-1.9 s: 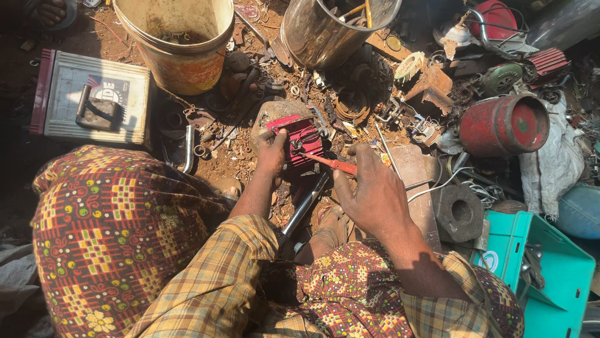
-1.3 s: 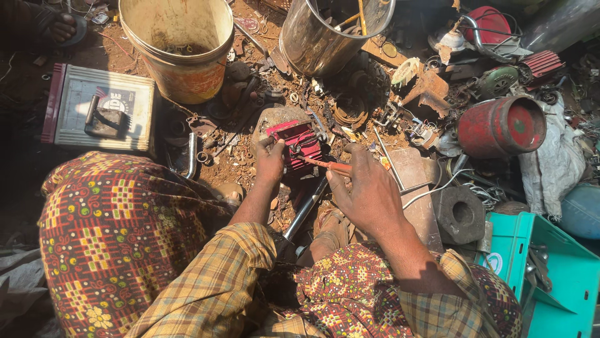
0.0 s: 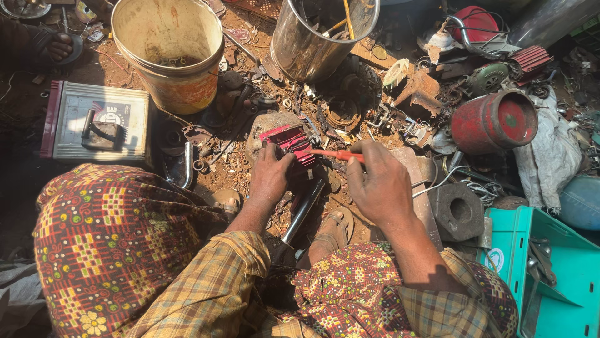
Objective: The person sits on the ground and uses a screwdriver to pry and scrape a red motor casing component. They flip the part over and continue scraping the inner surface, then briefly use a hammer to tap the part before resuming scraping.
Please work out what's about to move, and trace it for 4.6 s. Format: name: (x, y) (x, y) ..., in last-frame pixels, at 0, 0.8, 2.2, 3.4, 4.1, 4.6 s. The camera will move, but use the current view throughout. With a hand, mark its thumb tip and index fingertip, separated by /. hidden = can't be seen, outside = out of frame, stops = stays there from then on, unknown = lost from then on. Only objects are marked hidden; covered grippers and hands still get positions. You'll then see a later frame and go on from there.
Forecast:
red-orange screwdriver: (339, 155) (353, 154) (353, 160) (314, 138) (323, 154) (313, 154)
left hand: (284, 168)/(293, 156) (279, 168)/(289, 147) (285, 139)/(276, 137) (272, 129)/(282, 138) (282, 143)/(285, 146) (278, 144)/(282, 146)
right hand: (351, 161)/(356, 152) (371, 154)/(379, 144) (367, 156)/(374, 148) (334, 140)/(336, 130) (337, 165)/(342, 155) (330, 167)/(333, 154)

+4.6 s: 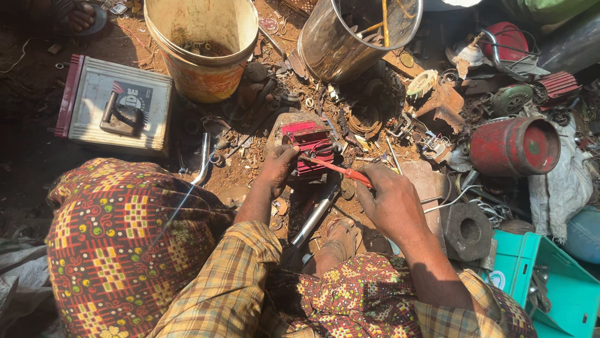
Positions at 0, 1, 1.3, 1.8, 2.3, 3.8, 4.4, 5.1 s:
red-orange screwdriver: (341, 170) (337, 172) (337, 172) (334, 175) (318, 171) (324, 170) stops
right hand: (359, 187)/(363, 172) (352, 190)/(356, 176) (351, 190)/(356, 174) (343, 187)/(353, 178) (342, 189)/(333, 177) (333, 178)/(345, 170) (331, 178)/(339, 164) (336, 178)/(351, 156)

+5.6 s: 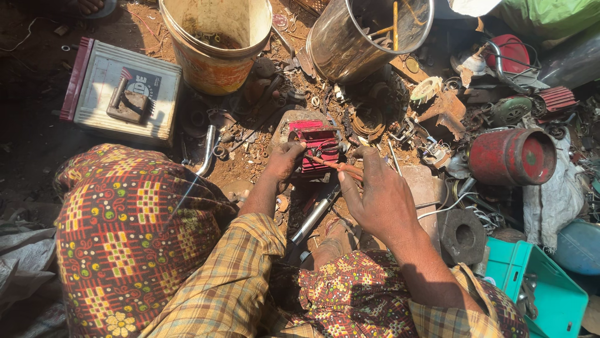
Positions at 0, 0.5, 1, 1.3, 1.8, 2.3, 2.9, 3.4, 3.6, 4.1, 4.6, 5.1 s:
red-orange screwdriver: (338, 166) (341, 169) (345, 162) (343, 164) (343, 160) (341, 163) (343, 162) (342, 161) (352, 155) (380, 155) (384, 161) (389, 162)
left hand: (303, 144)/(306, 149) (304, 144)/(306, 148) (303, 144)/(305, 147) (304, 143)/(306, 147) (302, 141)/(304, 146) (300, 139)/(304, 146) (300, 138)/(303, 145) (300, 139)/(301, 146) (301, 137)/(296, 140) (309, 137)/(302, 138) (291, 137)/(293, 132) (308, 121)/(308, 134)
right hand: (345, 176)/(360, 152) (345, 180)/(356, 158) (350, 170)/(365, 161) (351, 172)/(361, 155) (355, 170)/(364, 156) (351, 172)/(363, 146) (347, 172)/(363, 145) (352, 169)/(363, 152) (366, 162)/(375, 154) (398, 153)/(405, 149) (405, 156)/(411, 152) (409, 162)/(416, 161)

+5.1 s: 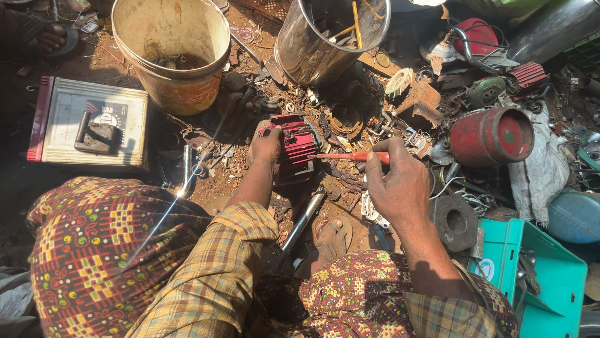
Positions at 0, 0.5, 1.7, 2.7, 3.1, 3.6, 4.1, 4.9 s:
red-orange screwdriver: (352, 157) (337, 158) (321, 169) (314, 158) (317, 156) (309, 150) (314, 150) (307, 132)
left hand: (279, 126)/(282, 138) (282, 150)/(267, 127) (284, 152)/(281, 136) (293, 151)/(285, 137) (293, 152)/(284, 138) (294, 151)/(284, 137) (297, 150)/(288, 136) (293, 145)/(284, 132)
right hand: (370, 154)/(378, 153) (353, 163)/(365, 160) (331, 184)/(334, 184) (328, 171)/(332, 180) (330, 168)/(341, 173) (329, 163)/(340, 166) (331, 160)/(336, 172) (319, 134)/(329, 136)

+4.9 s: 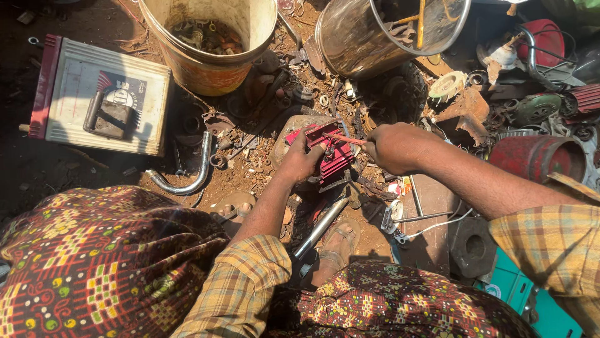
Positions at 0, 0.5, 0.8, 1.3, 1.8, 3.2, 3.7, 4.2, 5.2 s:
red-orange screwdriver: (349, 140) (346, 134) (350, 143) (349, 142) (347, 136) (353, 153) (349, 143) (346, 135) (361, 147)
left hand: (324, 145)/(315, 127) (325, 146)/(315, 127) (322, 147)/(311, 129) (320, 145)/(299, 134) (321, 148)/(301, 135) (323, 147)/(303, 133) (321, 147)/(304, 134) (323, 147)/(307, 132) (323, 148)/(302, 135)
right hand: (365, 147)/(372, 147) (378, 140)/(381, 137) (364, 141)/(372, 154) (366, 147)/(377, 154) (363, 137)/(379, 144) (370, 165)/(376, 181) (365, 150)/(377, 161) (368, 144)/(383, 145) (381, 143)/(378, 156)

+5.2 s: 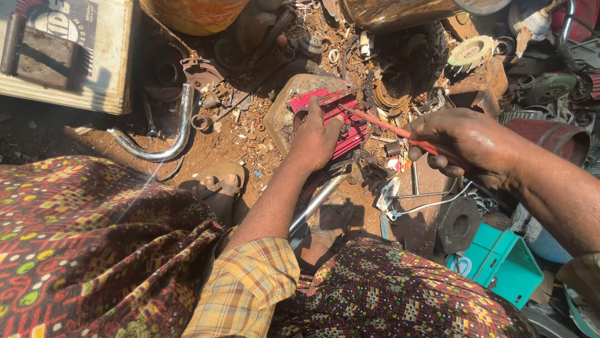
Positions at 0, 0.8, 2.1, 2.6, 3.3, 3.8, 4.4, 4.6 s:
red-orange screwdriver: (394, 130) (377, 110) (390, 129) (392, 122) (390, 124) (387, 123) stops
right hand: (421, 129)/(412, 143) (407, 118)/(417, 118) (420, 143)/(416, 138) (425, 137)/(419, 131) (418, 137)/(414, 136) (415, 136)/(415, 131) (414, 136)/(413, 133) (413, 129)/(416, 140)

